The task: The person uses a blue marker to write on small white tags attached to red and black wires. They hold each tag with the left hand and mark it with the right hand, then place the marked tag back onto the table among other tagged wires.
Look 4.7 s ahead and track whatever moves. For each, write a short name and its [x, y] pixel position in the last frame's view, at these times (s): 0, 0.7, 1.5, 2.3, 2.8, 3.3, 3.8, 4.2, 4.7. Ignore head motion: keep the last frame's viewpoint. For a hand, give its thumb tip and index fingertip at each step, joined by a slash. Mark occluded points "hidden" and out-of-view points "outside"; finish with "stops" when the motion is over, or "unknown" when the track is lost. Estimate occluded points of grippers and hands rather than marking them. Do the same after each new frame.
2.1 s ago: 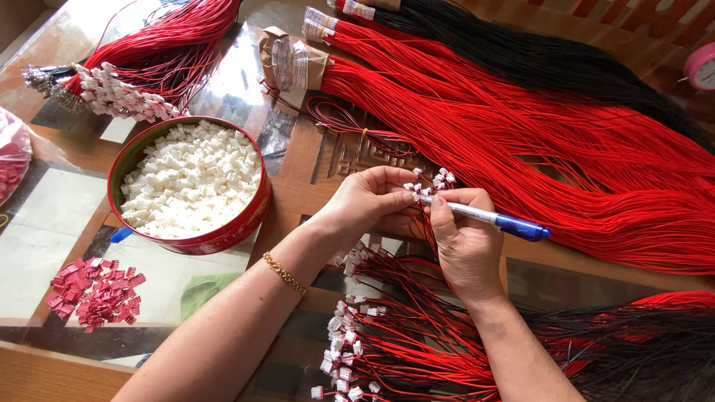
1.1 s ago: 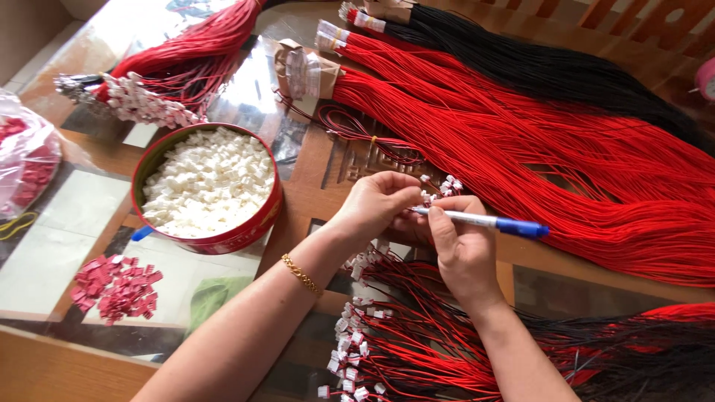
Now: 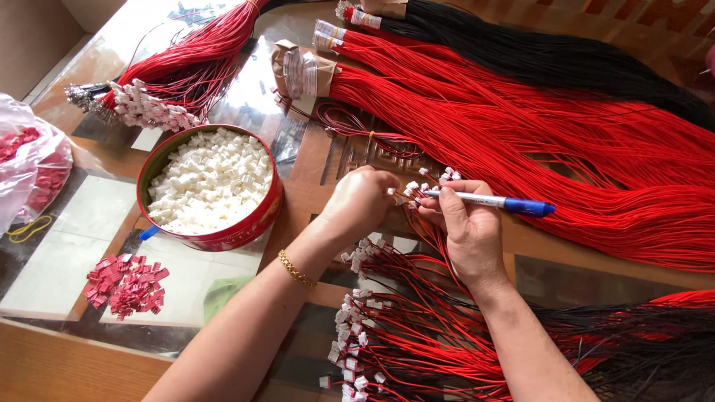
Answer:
blue and white marker: [489, 201] [498, 206] [486, 216] [487, 213] [485, 215] [503, 222] [479, 199] [486, 197] [490, 198]
red and black wire with white tag: [391, 192] [398, 187] [416, 188] [418, 191] [418, 192] [413, 189] hidden hidden hidden
red and black wire with white tag: hidden hidden hidden hidden hidden hidden hidden [393, 247] [416, 202]
left hand: [391, 199]/[398, 190] [395, 195]/[398, 186] [414, 192]/[414, 178] [415, 196]/[416, 183] [416, 198]/[416, 183] [410, 194]/[410, 179] [390, 230]/[386, 221] [387, 255]/[383, 252] [408, 207]/[405, 198]

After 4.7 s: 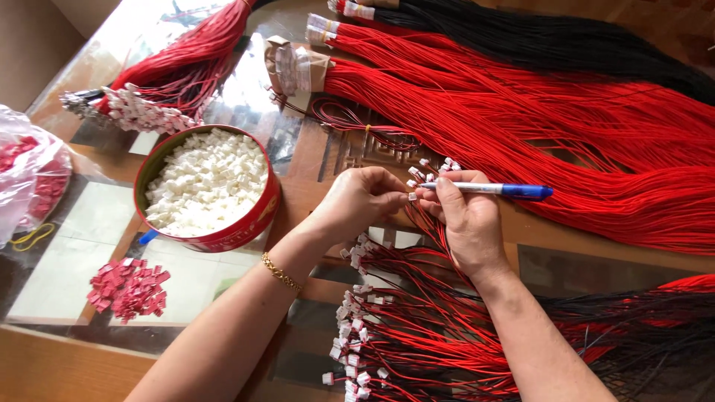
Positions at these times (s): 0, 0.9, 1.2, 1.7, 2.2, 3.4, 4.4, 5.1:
blue and white marker: [486, 189] [472, 204] [472, 204] [472, 203] [480, 204] [471, 180] [488, 198] [486, 214]
small bunch of red and black wires with white tags: [437, 171] [430, 170] [430, 170] [430, 169] [430, 171] [433, 171] [421, 171] [419, 170]
red and black wire with white tag: hidden hidden hidden hidden hidden [397, 236] [415, 199] [420, 200]
left hand: [404, 201]/[401, 193] [407, 197]/[410, 185] [407, 198]/[411, 185] [408, 197]/[411, 185] [406, 194]/[409, 185] [399, 247]/[392, 240] [411, 202]/[415, 190] [416, 200]/[419, 190]
right hand: [441, 176]/[444, 175] [419, 196]/[425, 193] [420, 195]/[425, 194] [421, 196]/[425, 194] [425, 192]/[428, 192] [425, 180]/[427, 180] [437, 185]/[442, 186] [436, 199]/[443, 196]

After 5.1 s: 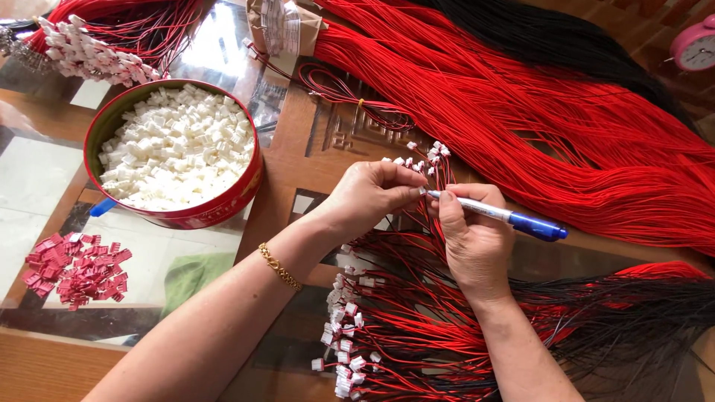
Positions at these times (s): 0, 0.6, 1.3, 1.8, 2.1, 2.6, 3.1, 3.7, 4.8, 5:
blue and white marker: [496, 213] [497, 215] [502, 214] [487, 208] [486, 202] [488, 204] [488, 204] [487, 214] [480, 213] [480, 213]
red and black wire with white tag: hidden hidden hidden hidden hidden [371, 217] [387, 187] [404, 187] [407, 192] [407, 192]
left hand: [419, 191]/[421, 180] [422, 193]/[424, 182] [420, 193]/[424, 181] [405, 183]/[415, 171] [382, 198]/[390, 192] [364, 215]/[372, 215] [383, 197]/[380, 197] [400, 188]/[404, 177] [403, 198]/[404, 184] [404, 198]/[405, 185]
right hand: [446, 194]/[451, 191] [443, 194]/[451, 191] [447, 195]/[451, 195] [436, 195]/[436, 194] [436, 190]/[436, 188] [439, 191]/[439, 190] [440, 191]/[438, 190] [435, 193]/[436, 190] [428, 195]/[433, 195] [427, 195]/[434, 195]

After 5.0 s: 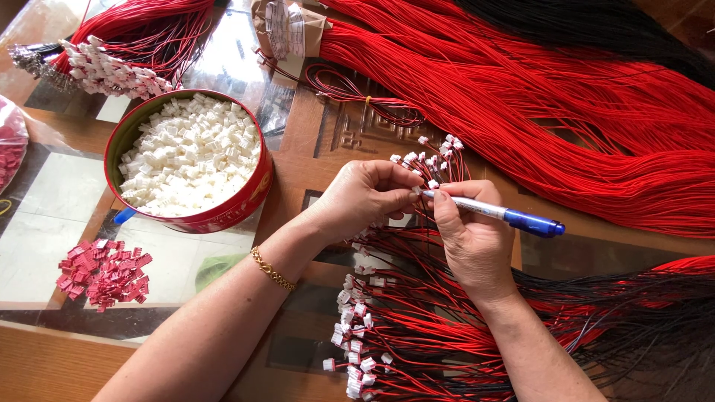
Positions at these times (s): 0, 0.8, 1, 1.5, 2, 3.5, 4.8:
blue and white marker: [494, 211] [487, 218] [488, 207] [490, 201] [506, 199] [502, 189] [507, 194]
red and black wire with white tag: [417, 191] [415, 176] [403, 173] hidden hidden hidden hidden
red and black wire with white tag: hidden hidden hidden hidden hidden [376, 225] [413, 173]
left hand: [414, 198]/[416, 184] [415, 185]/[417, 173] [391, 172]/[399, 154] [397, 182]/[393, 175] [403, 184]/[408, 178] [376, 245]/[381, 226] [401, 193]/[406, 187]
right hand: [436, 194]/[443, 193] [430, 202]/[432, 197] [432, 195]/[434, 193] [438, 191]/[438, 189] [459, 185]/[455, 182] [458, 176]/[456, 172] [472, 176]/[468, 173]

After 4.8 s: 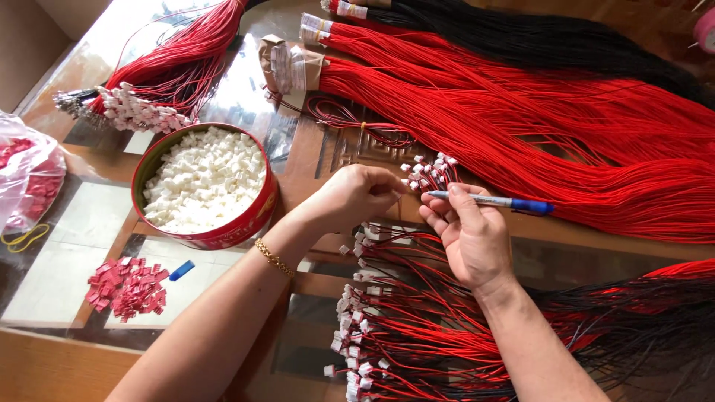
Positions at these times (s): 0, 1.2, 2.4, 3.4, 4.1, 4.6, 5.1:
blue and white marker: [490, 201] [475, 214] [477, 213] [467, 213] [486, 204] [479, 211] [477, 211]
red and black wire with white tag: [403, 186] [414, 188] [415, 192] [420, 180] hidden hidden hidden
red and black wire with white tag: hidden hidden hidden hidden [384, 207] [412, 190] [412, 195]
left hand: [393, 204]/[398, 199] [408, 187]/[414, 179] [411, 193]/[416, 184] [414, 184]/[416, 172] [380, 211]/[382, 208] [408, 194]/[410, 181] [414, 199]/[412, 186]
right hand: [457, 187]/[454, 184] [428, 193]/[431, 190] [426, 196]/[431, 195] [420, 208]/[425, 206] [440, 194]/[441, 191] [430, 195]/[435, 191] [428, 196]/[433, 194]

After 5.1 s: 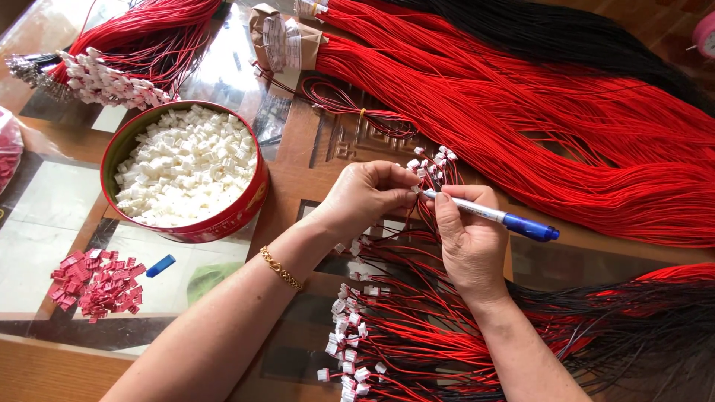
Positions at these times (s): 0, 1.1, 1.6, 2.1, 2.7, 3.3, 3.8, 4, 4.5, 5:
blue and white marker: [492, 214] [492, 214] [477, 216] [485, 210] [487, 216] [487, 218] [485, 218] [485, 218] [485, 218] [478, 221]
red and black wire with white tag: hidden hidden hidden [391, 208] [409, 190] [415, 193] [414, 192] [414, 192] [416, 193] [412, 179]
left hand: [419, 195]/[417, 181] [420, 199]/[419, 184] [409, 182]/[410, 166] [388, 212]/[388, 212] [399, 189]/[404, 181] [408, 190]/[409, 182] [407, 192]/[410, 183] [407, 192]/[409, 184] [408, 195]/[410, 185] [407, 186]/[409, 176]
right hand: [439, 195]/[443, 192] [440, 198]/[445, 196] [425, 206]/[427, 203] [438, 199]/[436, 193] [434, 199]/[434, 193] [433, 201]/[439, 200] [432, 199]/[438, 200] [431, 201]/[438, 200] [431, 201]/[439, 199] [423, 205]/[426, 204]

